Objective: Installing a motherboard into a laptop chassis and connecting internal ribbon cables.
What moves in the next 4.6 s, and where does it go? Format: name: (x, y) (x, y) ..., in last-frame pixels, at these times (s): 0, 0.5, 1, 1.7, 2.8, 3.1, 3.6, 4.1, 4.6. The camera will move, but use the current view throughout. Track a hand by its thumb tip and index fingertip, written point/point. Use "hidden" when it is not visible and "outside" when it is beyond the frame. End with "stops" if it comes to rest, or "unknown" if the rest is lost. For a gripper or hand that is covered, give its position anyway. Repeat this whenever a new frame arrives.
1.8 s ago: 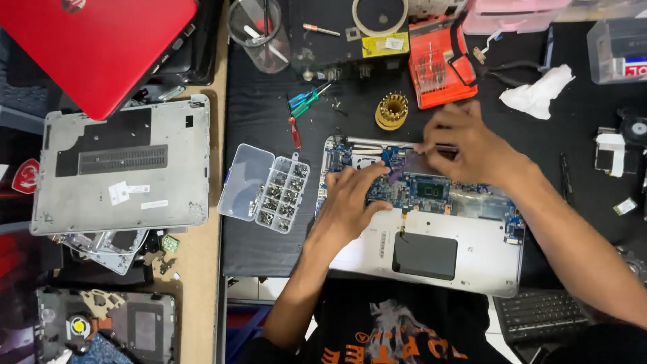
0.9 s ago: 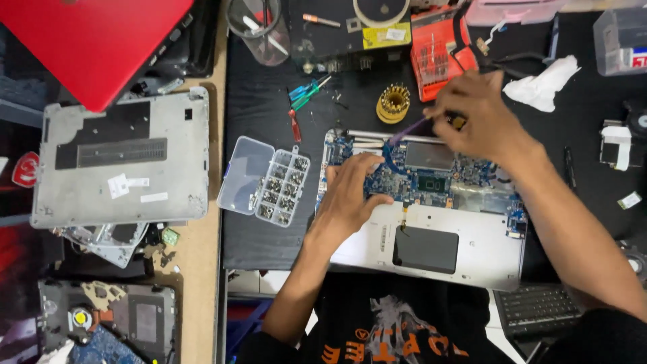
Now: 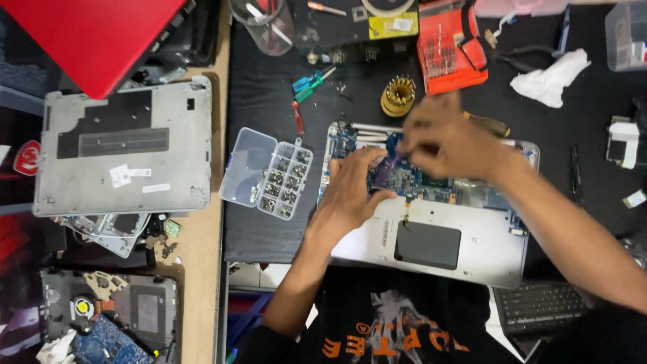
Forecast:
purple toothbrush: (398, 155) (393, 152) (394, 142) (399, 156) (419, 165) (422, 164) (435, 165) (463, 151) (501, 158)
left hand: (398, 195)/(384, 153) (397, 192)/(381, 151) (396, 193)/(379, 150) (394, 192)/(377, 152) (397, 194)/(383, 156) (397, 194)/(384, 157) (396, 195)/(384, 159) (397, 194)/(386, 159) (399, 195)/(393, 165)
right hand: (404, 156)/(415, 155) (402, 150)/(410, 154) (404, 137)/(414, 146) (405, 156)/(416, 161) (427, 163)/(421, 165) (431, 164)/(427, 165) (439, 170)/(439, 170) (474, 149)/(476, 153) (499, 161)/(513, 166)

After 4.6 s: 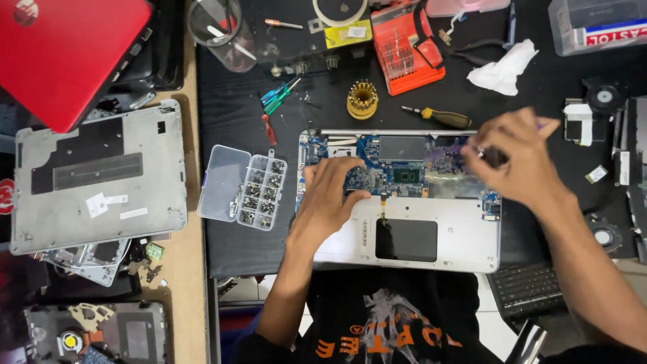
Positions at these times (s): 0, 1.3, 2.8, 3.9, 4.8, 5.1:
purple toothbrush: (465, 148) (469, 144) (411, 160) (391, 156) (457, 154) (474, 134)
right hand: (464, 151)/(478, 155) (461, 152)/(475, 155) (415, 168)/(429, 166) (387, 164)/(405, 160) (447, 163)/(458, 164) (461, 141)/(473, 145)

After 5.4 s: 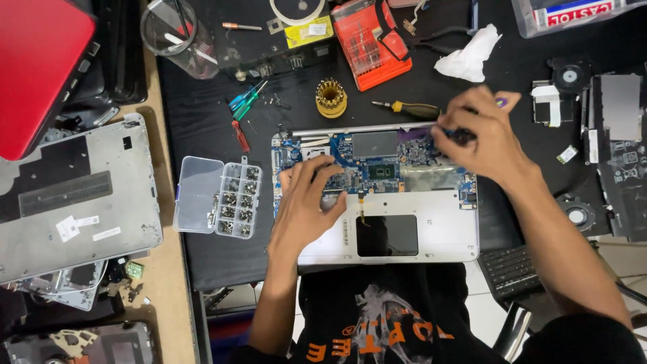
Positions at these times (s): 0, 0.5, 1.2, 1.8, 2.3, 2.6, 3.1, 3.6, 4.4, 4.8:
purple toothbrush: (443, 123) (451, 131) (433, 152) (419, 123) (418, 117) (424, 115) (438, 124) (434, 137) (460, 138) (467, 138)
left hand: (342, 193)/(342, 173) (346, 196)/(345, 177) (355, 194)/(380, 134) (348, 176)/(381, 135) (349, 176)/(383, 134) (348, 174)/(383, 131) (349, 179)/(382, 132) (350, 175)/(383, 133) (350, 176)/(383, 135) (353, 165)/(383, 130)
right hand: (433, 129)/(448, 133) (442, 137)/(459, 143) (416, 166)/(438, 153) (406, 141)/(418, 123) (406, 135)/(418, 115) (413, 133)/(426, 119) (422, 144)/(435, 124) (417, 158)/(431, 144) (438, 154)/(455, 146) (443, 150)/(460, 142)

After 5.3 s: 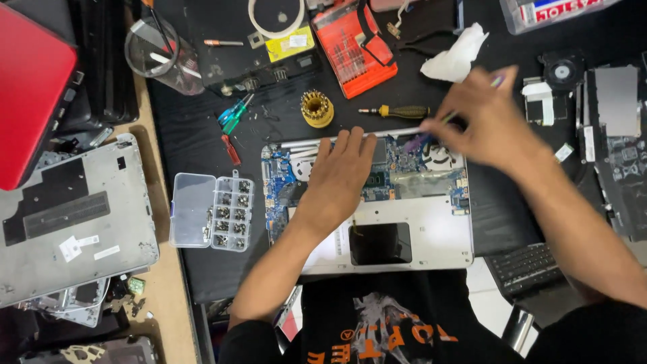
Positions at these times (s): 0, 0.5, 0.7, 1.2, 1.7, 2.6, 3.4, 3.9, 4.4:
purple toothbrush: (449, 118) (445, 118) (453, 118) (479, 109) (497, 121) (464, 167) (468, 154) (511, 177) (505, 167)
right hand: (422, 130)/(441, 126) (424, 122)/(442, 122) (427, 125)/(448, 129) (451, 115)/(472, 116) (470, 124)/(489, 126) (441, 159)/(456, 168) (449, 147)/(460, 155) (485, 176)/(497, 179) (479, 166)/(490, 168)

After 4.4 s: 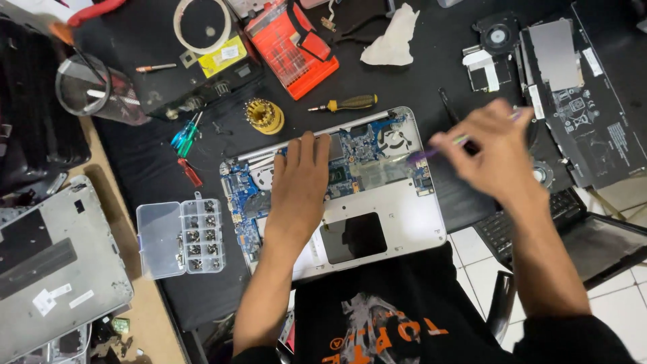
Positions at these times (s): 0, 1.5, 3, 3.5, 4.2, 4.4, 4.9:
purple toothbrush: (459, 141) (476, 157) (367, 147) (355, 141) (326, 152) (325, 163) (347, 141)
left hand: (300, 187)/(324, 140) (299, 188)/(325, 138) (308, 200)/(313, 153) (309, 198)/(311, 155) (312, 204)/(312, 156) (310, 210)/(302, 150) (309, 205)/(297, 141)
right hand: (434, 143)/(446, 143) (451, 166)/(467, 164) (351, 164)/(368, 156) (340, 159)/(354, 149) (314, 168)/(327, 157) (317, 181)/(324, 167) (331, 158)/(338, 144)

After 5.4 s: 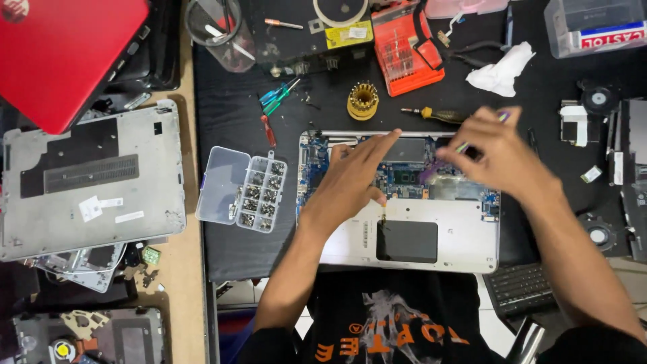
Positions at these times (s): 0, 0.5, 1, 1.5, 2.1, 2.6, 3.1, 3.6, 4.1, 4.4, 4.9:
purple toothbrush: (460, 150) (477, 147) (461, 136) (455, 115) (403, 150) (395, 149) (387, 147) (389, 132) (371, 151) (370, 149) (368, 156)
left hand: (379, 194)/(399, 133) (381, 194)/(398, 132) (382, 195)/(399, 133) (382, 195)/(399, 135) (361, 200)/(366, 149) (362, 199)/(367, 145) (360, 199)/(365, 143) (348, 204)/(353, 144) (328, 196)/(323, 156) stops
right hand: (439, 158)/(448, 155) (459, 155)/(467, 150) (442, 144)/(451, 140) (438, 129)/(445, 121) (386, 161)/(400, 155) (379, 158)/(393, 151) (371, 157)/(384, 151) (373, 139)/(385, 137) (353, 159)/(375, 151) (354, 155)/(374, 149) (352, 165)/(372, 158)

